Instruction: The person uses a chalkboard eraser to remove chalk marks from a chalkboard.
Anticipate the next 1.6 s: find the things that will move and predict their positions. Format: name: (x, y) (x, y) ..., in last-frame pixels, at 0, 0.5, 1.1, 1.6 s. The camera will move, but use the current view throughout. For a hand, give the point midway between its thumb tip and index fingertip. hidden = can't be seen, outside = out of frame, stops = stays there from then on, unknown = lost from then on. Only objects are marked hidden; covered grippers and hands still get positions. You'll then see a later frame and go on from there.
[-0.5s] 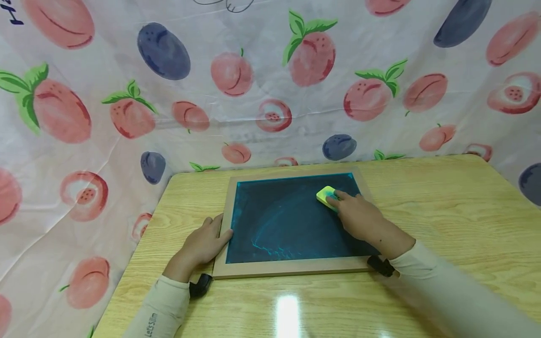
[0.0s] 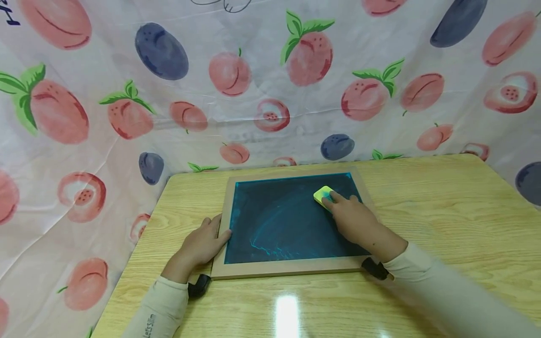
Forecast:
yellow-green chalkboard eraser: (325, 196) (279, 223) (268, 232) (328, 200)
right hand: (328, 205) (287, 235) (278, 243) (332, 212)

